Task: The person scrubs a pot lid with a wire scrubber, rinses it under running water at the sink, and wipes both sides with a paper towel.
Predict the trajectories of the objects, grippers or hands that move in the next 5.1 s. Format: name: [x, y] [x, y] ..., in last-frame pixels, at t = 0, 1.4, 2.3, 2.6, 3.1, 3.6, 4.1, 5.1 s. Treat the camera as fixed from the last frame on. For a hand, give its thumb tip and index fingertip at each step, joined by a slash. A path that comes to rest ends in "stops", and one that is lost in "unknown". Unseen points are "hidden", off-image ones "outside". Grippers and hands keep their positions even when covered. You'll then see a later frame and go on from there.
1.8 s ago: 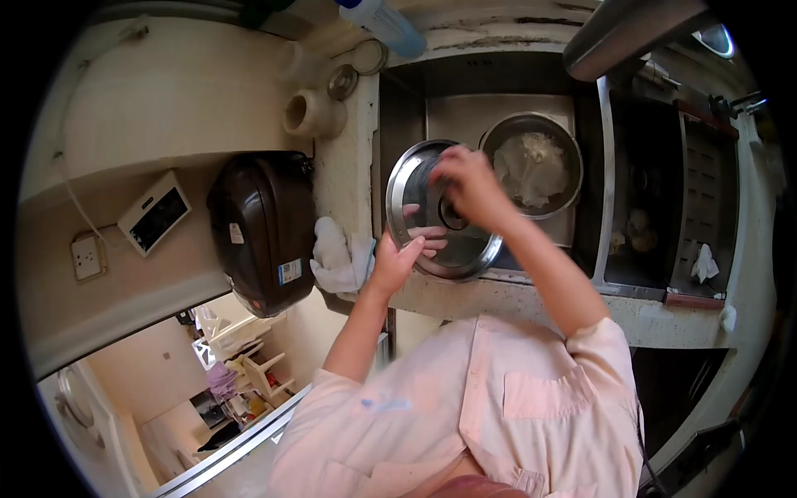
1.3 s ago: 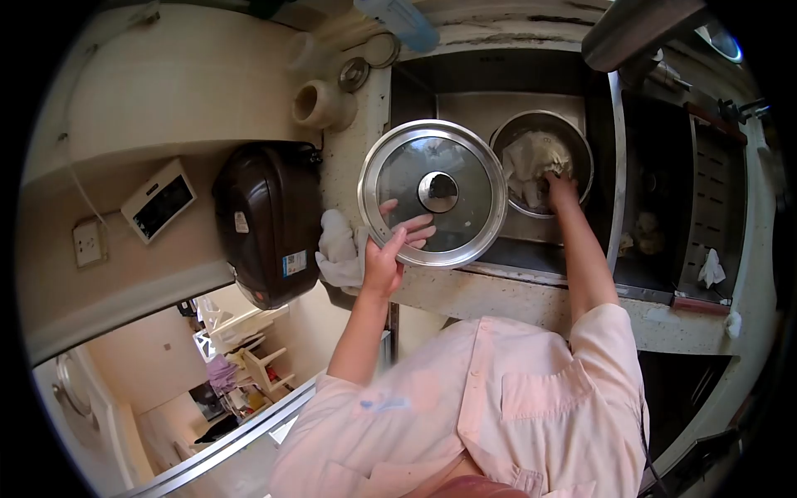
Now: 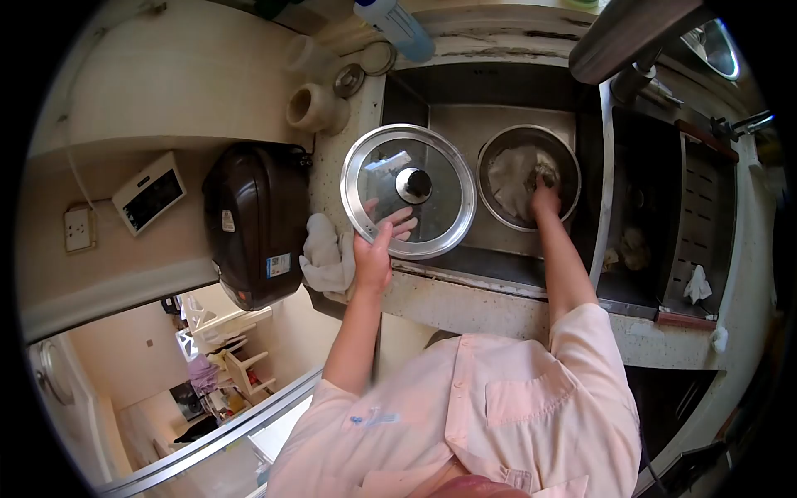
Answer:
glass pot lid with steel rim: [408, 192] [453, 203] [456, 196] [458, 192] [440, 196] [426, 187] [422, 199] [425, 202]
steel wire scrubber: [545, 178] [509, 166] [411, 194] [418, 191] [443, 136] [437, 139] [431, 142] [487, 142]
left hand: [387, 221]/[377, 201] [408, 212]/[417, 197] [441, 220]/[440, 212] [442, 218]/[442, 215] [436, 217]/[433, 211] [405, 221]/[405, 210] [403, 217]/[405, 208] [396, 208]/[388, 201]
right hand: [535, 190]/[542, 175] [511, 158]/[498, 167] [442, 211]/[423, 188] [441, 210]/[433, 185] [449, 164]/[446, 138] [535, 174]/[538, 163] [452, 157]/[436, 141] [473, 158]/[471, 145]

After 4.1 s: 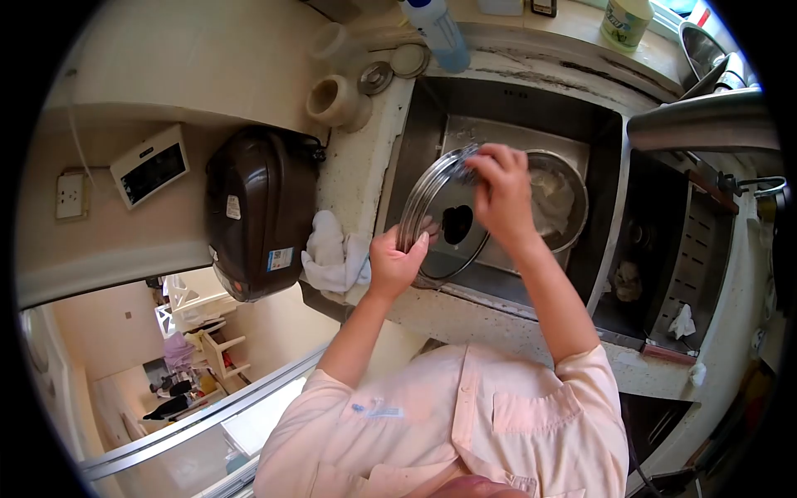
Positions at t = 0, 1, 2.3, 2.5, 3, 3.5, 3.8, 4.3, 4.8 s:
glass pot lid with steel rim: [447, 215] [447, 218] [451, 201] [451, 201] [447, 205] [459, 212] [456, 200] [459, 205] [446, 201]
steel wire scrubber: [466, 162] [513, 167] [440, 212] [482, 159] [464, 155] [498, 166] [545, 181] hidden hidden
left hand: [426, 231]/[428, 222] [420, 221]/[413, 213] [442, 222]/[430, 221] [439, 224]/[427, 226] [438, 224]/[427, 226] [443, 221]/[429, 217] [442, 224]/[423, 228] [446, 213]/[430, 219] [441, 220]/[421, 226]
right hand: [483, 180]/[471, 162] [498, 181]/[497, 167] [433, 211]/[443, 192] [473, 151]/[478, 143] [472, 148]/[464, 140] [501, 141]/[496, 157] [535, 183]/[549, 177] [501, 197]/[508, 178] [448, 199]/[451, 186]

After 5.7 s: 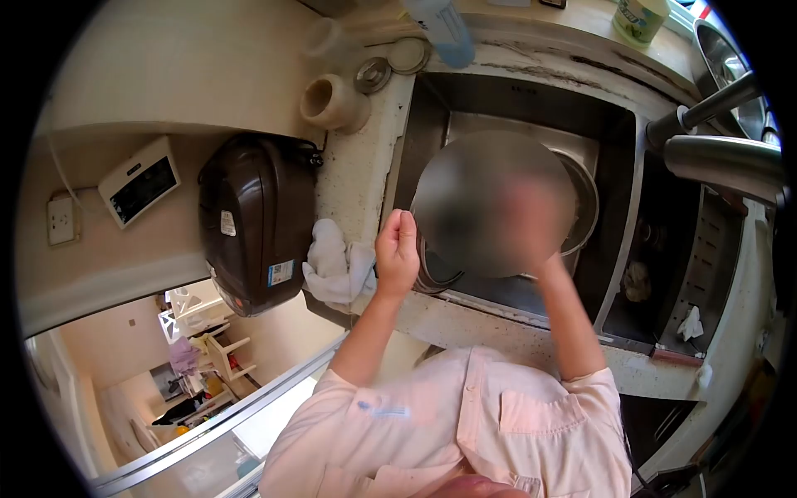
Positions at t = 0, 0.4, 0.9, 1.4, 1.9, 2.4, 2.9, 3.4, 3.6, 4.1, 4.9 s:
glass pot lid with steel rim: [448, 228] [448, 217] [444, 210] [440, 207] [451, 214] [448, 207] [450, 220] [450, 210] [446, 201] [443, 205] [476, 194]
steel wire scrubber: hidden [462, 183] [464, 166] [553, 181] [455, 192] [454, 230] [468, 165] [470, 182] [457, 204] [450, 246] [483, 210]
left hand: [407, 214]/[411, 233] [421, 220]/[420, 242] [416, 221]/[416, 242] [390, 213]/[393, 236] [421, 199]/[430, 218] [417, 200]/[423, 221] [427, 201]/[428, 224] [431, 212]/[427, 233] [427, 208]/[423, 229] [403, 191]/[411, 212] [455, 212]/[447, 227]
right hand: [510, 209]/[503, 190] [468, 193]/[464, 178] [464, 177]/[456, 166] [546, 188]/[548, 179] [454, 211]/[444, 194] [455, 259]/[438, 244] [458, 173]/[456, 167] [452, 184]/[455, 185] [446, 203]/[450, 203] [445, 263]/[448, 257] [474, 198]/[478, 188]

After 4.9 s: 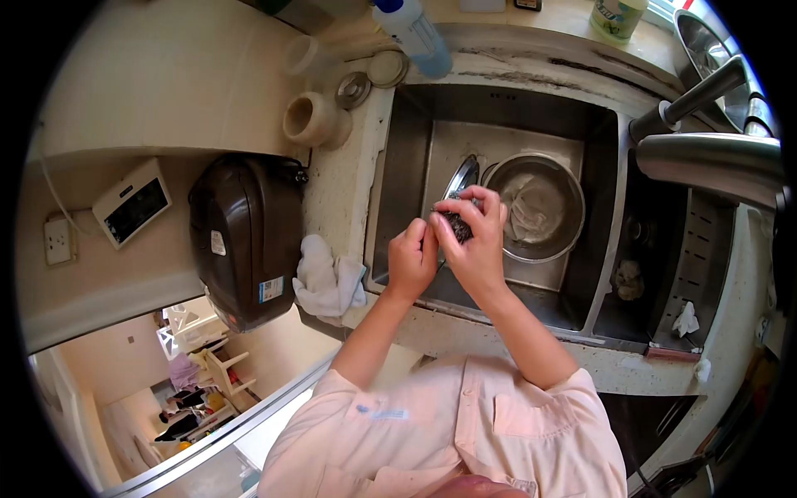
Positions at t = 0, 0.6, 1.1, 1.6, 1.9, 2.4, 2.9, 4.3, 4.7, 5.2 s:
glass pot lid with steel rim: [455, 205] [449, 238] [439, 225] [449, 230] [443, 230] [455, 235] [452, 233] [442, 231] [450, 225] [452, 224]
steel wire scrubber: [460, 222] [503, 190] [543, 200] [464, 204] [444, 216] [495, 177] hidden [522, 197] [494, 208] [441, 228]
left hand: [434, 224]/[427, 240] [420, 235]/[409, 249] [413, 226]/[406, 243] [427, 234]/[419, 248] [424, 238]/[421, 250] [410, 266]/[406, 273] [425, 237]/[418, 250] [423, 223]/[414, 238] [434, 223]/[424, 238] [428, 241]/[424, 251]
right hand: [450, 210]/[454, 200] [484, 197]/[490, 190] [535, 206]/[536, 199] [457, 197]/[460, 192] [440, 211]/[443, 212] [496, 150]/[496, 170] [523, 165]/[521, 173] [516, 206]/[524, 186] [491, 226]/[505, 208] [431, 227]/[435, 208]

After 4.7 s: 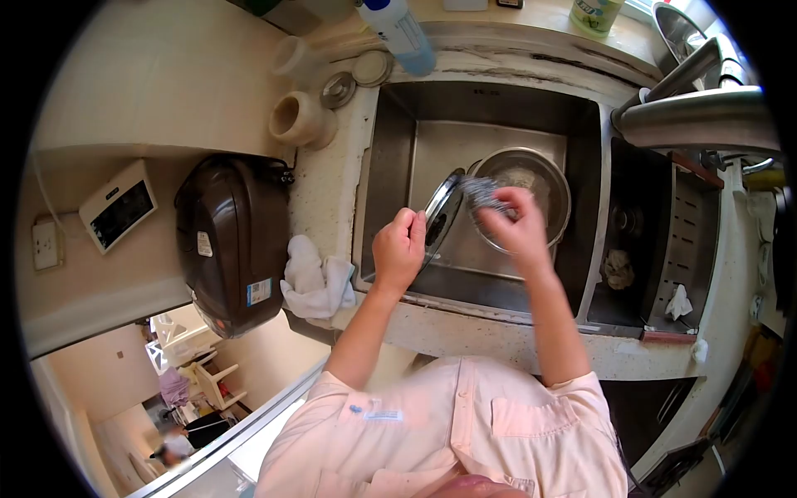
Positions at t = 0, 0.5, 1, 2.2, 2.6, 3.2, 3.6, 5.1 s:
glass pot lid with steel rim: [440, 215] [442, 212] [437, 225] [426, 226] [428, 222] [437, 214] [434, 213] [428, 222]
steel wire scrubber: [483, 197] [432, 215] [483, 176] hidden [453, 234] [445, 228] [441, 243] [521, 184]
left hand: [423, 214]/[414, 229] [418, 230]/[415, 241] [389, 255]/[391, 265] [390, 203]/[399, 221] [402, 204]/[411, 222] [413, 216]/[414, 232] [411, 217]/[410, 233] [404, 197]/[409, 215]
right hand: [481, 214]/[493, 197] [422, 214]/[426, 195] [478, 143]/[474, 157] [503, 194]/[498, 188] [448, 231]/[455, 221] [431, 227]/[439, 218] [430, 237]/[434, 229] [511, 188]/[516, 183]

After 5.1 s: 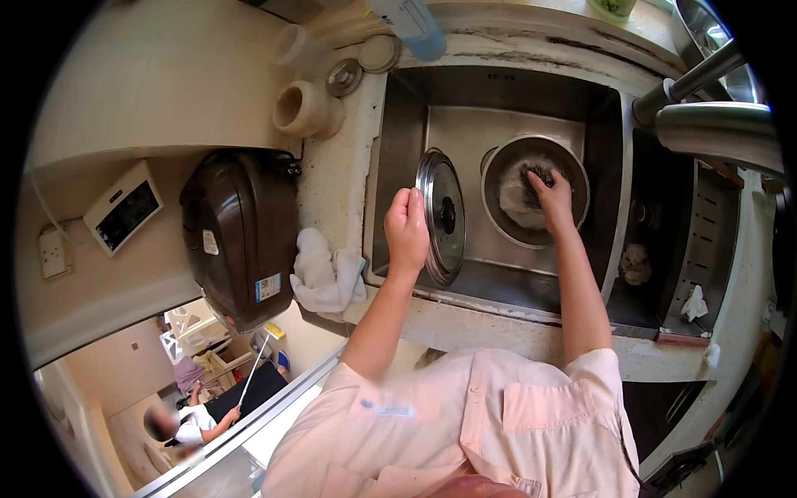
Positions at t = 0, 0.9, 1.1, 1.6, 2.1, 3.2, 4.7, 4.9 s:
glass pot lid with steel rim: [441, 217] [456, 211] [456, 209] [440, 196] [460, 206] [452, 215] [450, 223] [451, 224]
steel wire scrubber: [538, 174] [480, 186] [477, 177] [531, 167] [444, 220] [506, 156] [415, 198] [456, 145]
left hand: [414, 190]/[420, 209] [444, 221]/[437, 236] [441, 227]/[433, 240] [412, 208]/[413, 222] [433, 213]/[428, 227] [401, 224]/[397, 240] [419, 228]/[419, 238] [405, 235]/[406, 247]
right hand: [528, 178]/[533, 172] [463, 190]/[459, 186] [466, 182]/[460, 181] [518, 179]/[527, 166] [466, 216]/[458, 198] [493, 156]/[495, 139] [436, 190]/[435, 174] [455, 158]/[458, 144]

